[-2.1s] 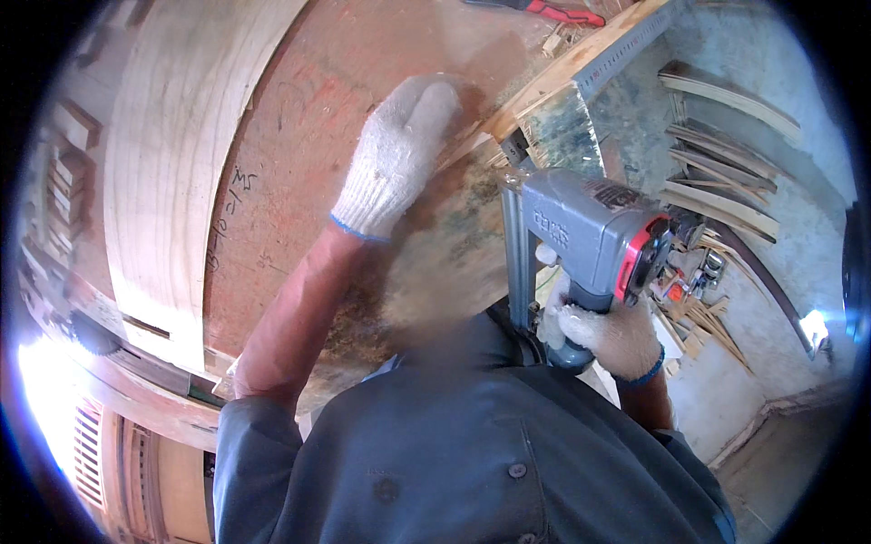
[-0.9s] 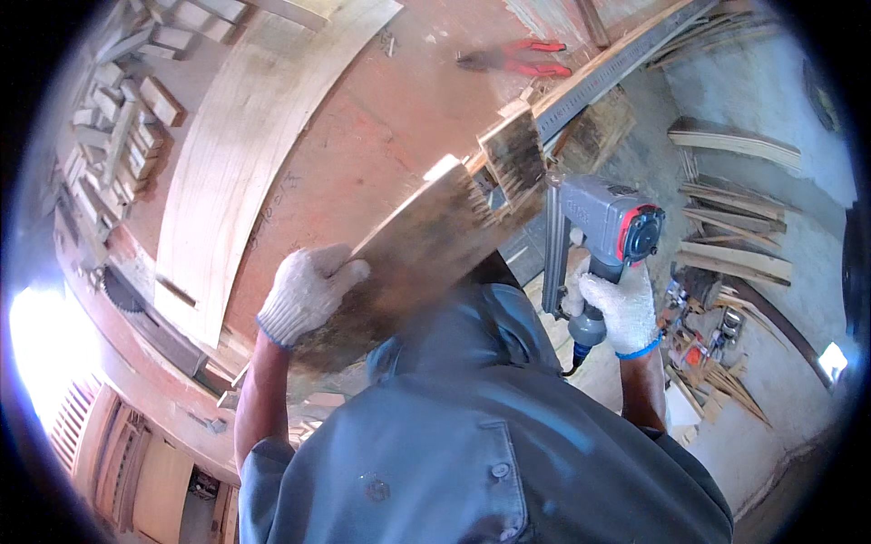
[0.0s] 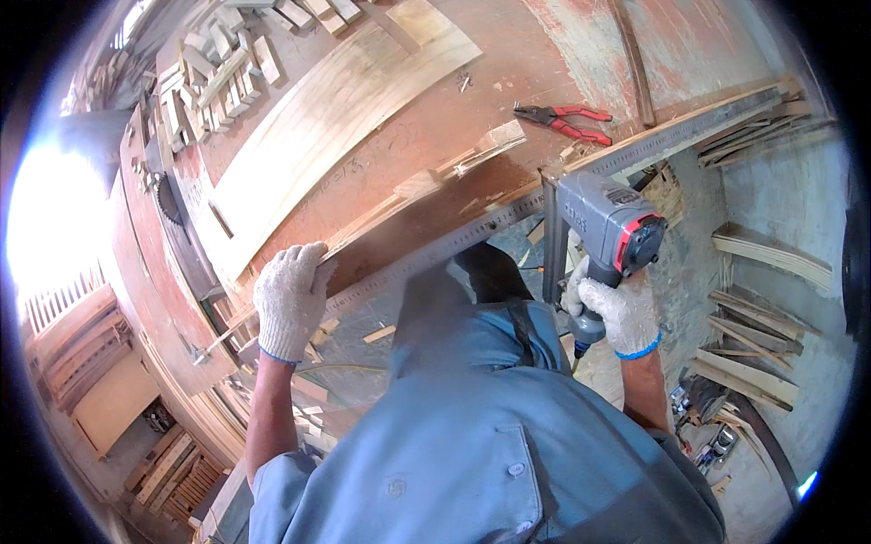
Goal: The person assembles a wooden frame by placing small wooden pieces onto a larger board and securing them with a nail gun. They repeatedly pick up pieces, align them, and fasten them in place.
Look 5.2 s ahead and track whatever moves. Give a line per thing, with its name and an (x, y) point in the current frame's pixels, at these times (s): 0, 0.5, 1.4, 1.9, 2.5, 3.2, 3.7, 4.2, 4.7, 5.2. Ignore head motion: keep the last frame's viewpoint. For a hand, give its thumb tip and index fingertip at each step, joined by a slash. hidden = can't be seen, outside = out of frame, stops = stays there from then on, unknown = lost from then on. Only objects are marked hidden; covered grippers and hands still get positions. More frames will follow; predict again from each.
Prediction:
gray and red nail gun: (603, 228) (607, 233) (610, 244) (622, 265) (627, 271) (619, 282) (619, 280) (614, 275) (561, 241) (539, 211)
stained slotted plywood panel with frame strips: (381, 222) (386, 239) (317, 241) stops
short wooden block: hidden hidden hidden hidden hidden (246, 53) (272, 66) (324, 93) (429, 124) (444, 122)
left hand: (327, 264)/(321, 250) (337, 274)/(334, 257) (263, 117)/(260, 115) (281, 70)/(270, 68) (237, 55)/(234, 54) (243, 70)/(246, 54) (234, 85)/(244, 70) (276, 107)/(284, 101) (406, 111)/(418, 84) (433, 130)/(445, 111)
right hand: (579, 287)/(578, 279) (572, 305)/(570, 272) (576, 301)/(574, 269) (568, 309)/(575, 281) (562, 304)/(575, 275) (557, 298)/(576, 270) (555, 308)/(577, 278) (541, 309)/(564, 270) (512, 284)/(524, 252) (503, 263)/(513, 224)

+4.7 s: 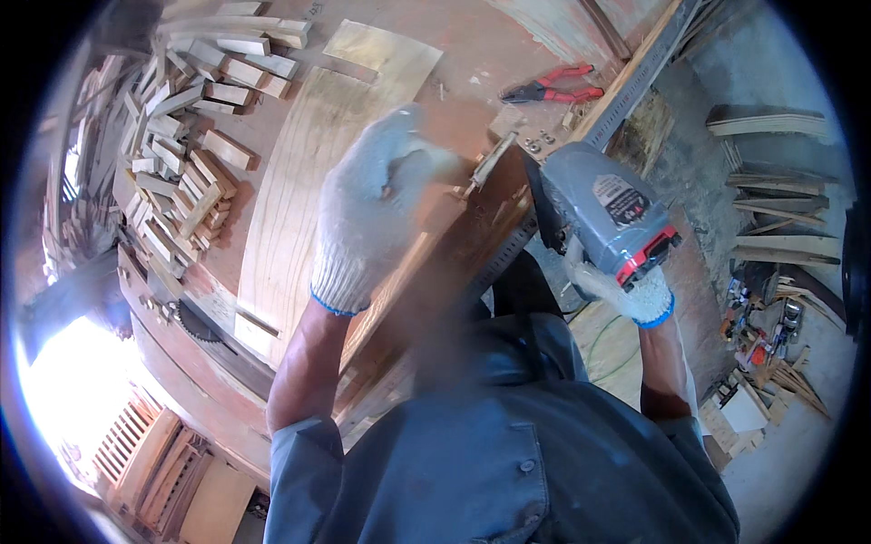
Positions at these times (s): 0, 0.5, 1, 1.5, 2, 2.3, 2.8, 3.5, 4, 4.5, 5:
gray and red nail gun: (603, 215) (576, 198) (587, 189) (595, 173) (600, 172) (601, 163) (614, 149) (646, 296) (652, 285) (647, 284) (636, 283)
stained slotted plywood panel with frame strips: (408, 279) (408, 279) (408, 279) (406, 255) (411, 259) (408, 280) (391, 287) (416, 270) (430, 269) (441, 284) (440, 280)
short wooden block: (442, 160) (454, 150) (459, 145) (463, 133) (466, 129) (460, 130) (477, 157) (491, 181) (505, 191) (526, 209) (529, 207)
left hand: (414, 157)/(410, 121) (449, 165)/(447, 137) (455, 155)/(462, 136) (453, 185)/(460, 155) (459, 165)/(472, 133) (497, 148)/(502, 126) (484, 156)/(496, 144) (460, 143)/(465, 137) (476, 140)/(484, 134) (519, 162)/(522, 168) (525, 163)/(529, 171)
right hand: (575, 275)/(572, 239) (563, 262)/(558, 221) (564, 259)/(563, 223) (571, 236)/(562, 208) (566, 239)/(563, 219) (565, 227)/(559, 213) (590, 222)/(581, 184) (615, 352)/(617, 326) (613, 343)/(619, 323) (604, 352)/(614, 332) (598, 349)/(603, 324)

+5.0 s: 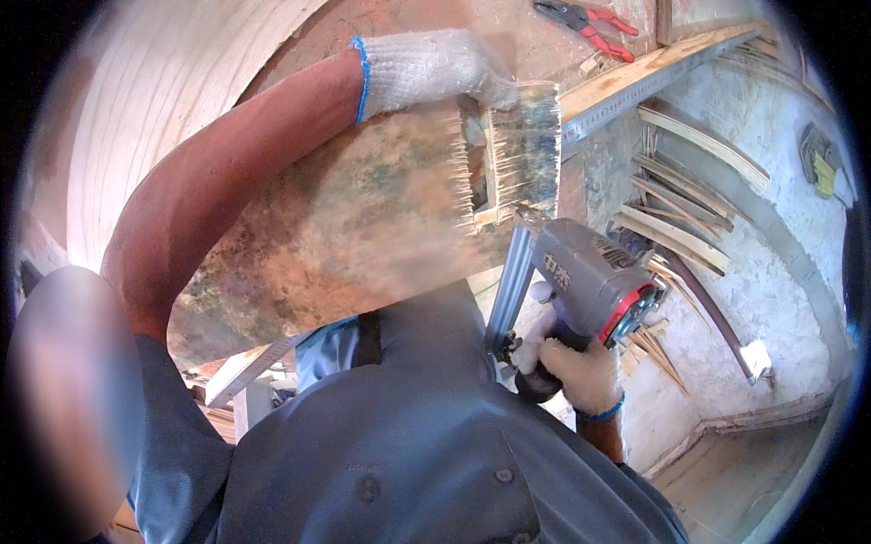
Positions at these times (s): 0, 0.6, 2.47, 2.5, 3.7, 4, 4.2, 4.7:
gray and red nail gun: (589, 284) (580, 271) (557, 246) (559, 248) (679, 130) (672, 170) (669, 167) (670, 155)
stained slotted plywood panel with frame strips: (340, 224) (329, 227) (306, 257) (305, 256) (295, 215) (292, 237) stops
short wooden block: (490, 156) (493, 157) (471, 202) (471, 203) (536, 40) (548, 55) stops
left hand: (512, 104)/(502, 110) (514, 108)/(488, 113) (289, 173)/(282, 156) (279, 185)/(270, 171) (279, 295)/(259, 277) (129, 16)/(123, 11) unknown
right hand: (535, 344)/(540, 314) (533, 330)/(537, 296) (520, 300)/(523, 268) (522, 303)/(525, 271) (630, 199)/(633, 183) (619, 220)/(620, 190) (614, 224)/(621, 181) (614, 206)/(611, 180)

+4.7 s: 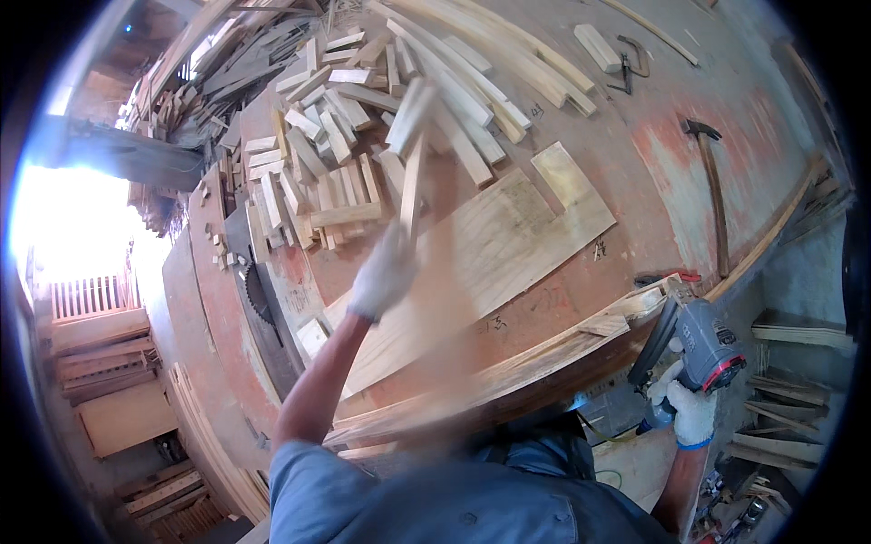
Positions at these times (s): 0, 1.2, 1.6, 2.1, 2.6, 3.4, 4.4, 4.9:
stained slotted plywood panel with frame strips: (497, 384) (497, 384) (503, 388) (503, 388) (504, 395) (457, 407) (512, 391) (508, 395)
long wooden strip: (411, 194) (545, 373) (548, 389) (547, 400) (549, 408) (511, 418) (549, 413) (551, 409)
pale wooden slat: (411, 116) (425, 163) stops
left hand: (409, 253)/(398, 225) (475, 391)/(478, 354) (481, 398)/(481, 372) (489, 404)/(486, 386) (499, 407)/(495, 388) (512, 402)/(495, 398) (503, 408)/(494, 388) (502, 406)/(495, 387)
right hand: (671, 384)/(670, 370) (663, 380)/(665, 360) (661, 377)/(660, 361) (661, 381)/(666, 348) (667, 379)/(671, 349) (674, 369)/(676, 350) (661, 385)/(668, 348) (658, 382)/(667, 350)

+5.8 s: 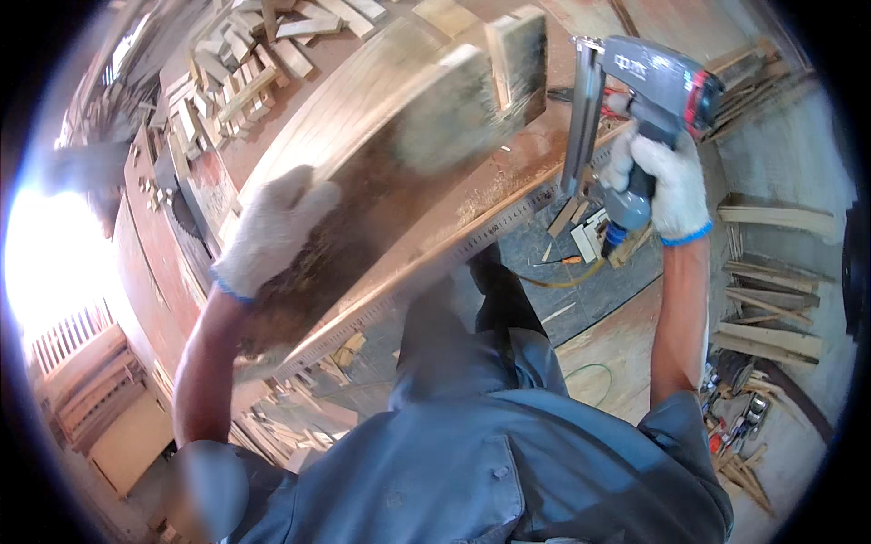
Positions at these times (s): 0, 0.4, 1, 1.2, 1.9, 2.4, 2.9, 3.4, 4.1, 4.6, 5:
gray and red nail gun: (653, 95) (581, 155) (410, 256) (408, 265) (385, 246) (314, 244) (348, 247) (403, 255) (402, 263) stops
stained slotted plywood panel with frame strips: (370, 197) (424, 316) (460, 342) (464, 341) (466, 336) (471, 340) (464, 330) (462, 315) (467, 282) (457, 297) (457, 285)
short wooden block: (499, 61) (436, 180) (421, 176) (423, 169) (393, 188) (389, 174) (386, 160) (392, 157) (405, 102) (388, 121) hidden
long wooden strip: (374, 120) (399, 198) (423, 267) (428, 265) (424, 289) (437, 299) (424, 278) (416, 269) (410, 220) (409, 242) (405, 221)
left hand: (333, 189)/(317, 206) (370, 329)/(379, 332) (398, 346)/(410, 357) (404, 344)/(415, 360) (406, 406)/(411, 406) (410, 403)/(419, 404) (400, 391)/(410, 392) (403, 378)/(413, 383) (400, 321)/(417, 329) (404, 369)/(416, 370) (395, 337)/(409, 341)
right hand: (634, 140)/(617, 115) (606, 234)/(569, 197) (442, 307)/(435, 286) (435, 311)/(428, 286) (421, 291)/(414, 263) (342, 273)/(351, 248) (393, 301)/(383, 261) (437, 301)/(428, 276) (441, 305)/(431, 284) stops

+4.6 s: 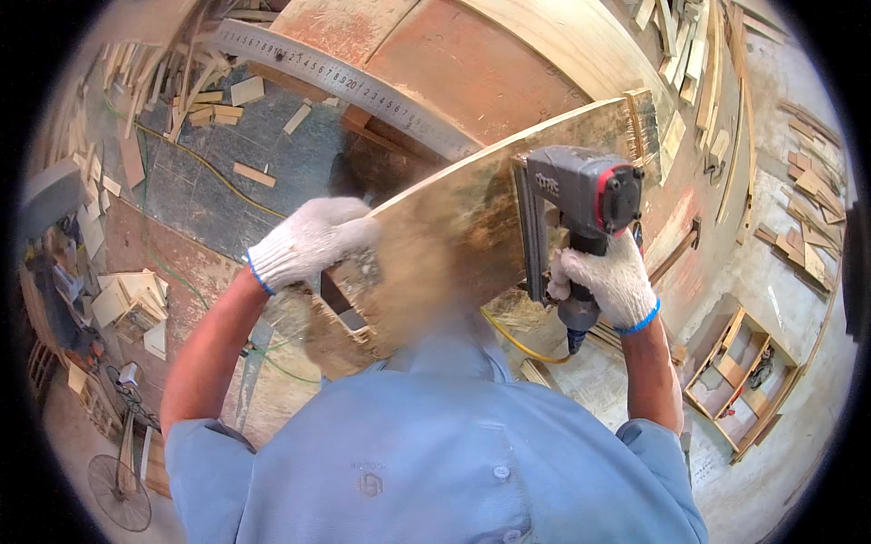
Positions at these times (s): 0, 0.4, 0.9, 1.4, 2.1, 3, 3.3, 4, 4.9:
gray and red nail gun: (578, 196) (576, 193) (563, 213) (530, 231) (561, 260) (684, 247) (669, 255) (665, 277) (676, 264)
stained slotted plywood panel with frame strips: (463, 224) (478, 219) (487, 221) (491, 214) (513, 194) (603, 149) (616, 167) (601, 163) (601, 163)
short wooden block: (634, 122) hidden hidden hidden hidden hidden hidden (726, 211) hidden
long wooden strip: (497, 147) (519, 137) (529, 134) (530, 135) (558, 135) (666, 183) (673, 190) (664, 182) (664, 182)
short wooden block: hidden hidden hidden hidden hidden outside outside outside (612, 11)
left hand: (375, 228)/(362, 237) (425, 194)/(402, 207) (446, 192)/(420, 207) (431, 208)/(406, 213) (447, 211)/(418, 208) (591, 144)/(586, 125) (622, 136)/(604, 112) (618, 8)/outside (619, 6)/(605, 11)
right hand: (561, 260)/(556, 228) (554, 254)/(549, 221) (535, 274)/(533, 242) (508, 288)/(506, 268) (537, 307)/(539, 299) (660, 268)/(663, 239) (643, 270)/(647, 251) (639, 277)/(644, 253) (651, 264)/(654, 240)

